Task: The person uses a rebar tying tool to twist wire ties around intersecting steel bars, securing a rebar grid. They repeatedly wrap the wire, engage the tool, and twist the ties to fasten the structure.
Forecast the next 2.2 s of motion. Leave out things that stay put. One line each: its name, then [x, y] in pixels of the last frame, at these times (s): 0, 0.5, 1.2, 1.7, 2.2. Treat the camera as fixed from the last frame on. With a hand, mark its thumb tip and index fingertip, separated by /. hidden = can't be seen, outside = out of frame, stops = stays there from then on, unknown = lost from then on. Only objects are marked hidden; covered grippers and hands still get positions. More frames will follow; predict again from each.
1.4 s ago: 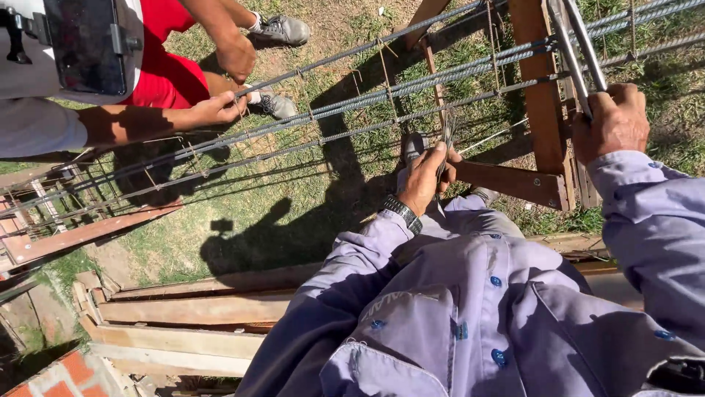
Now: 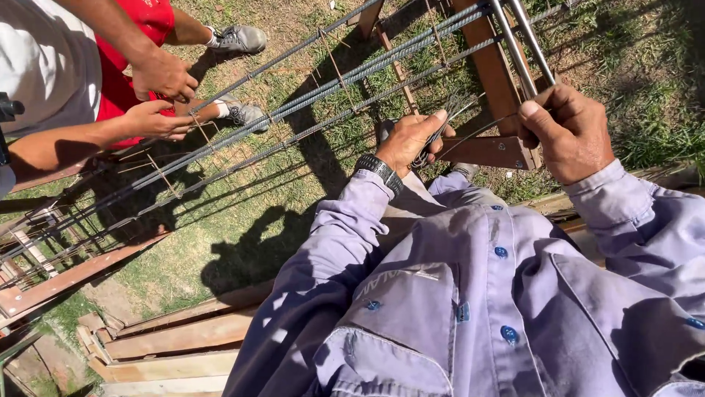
single tie wire: [485, 129] [501, 175] [456, 224] [386, 178] [374, 122]
left hand: [445, 115]/[453, 138] [466, 199]/[469, 210] [397, 228]/[406, 232] [368, 197]/[369, 200] [348, 146]/[355, 139]
right hand: [524, 107]/[531, 119] [547, 160]/[541, 162] [523, 221]/[518, 234] [397, 168]/[403, 166] [370, 101]/[368, 99]

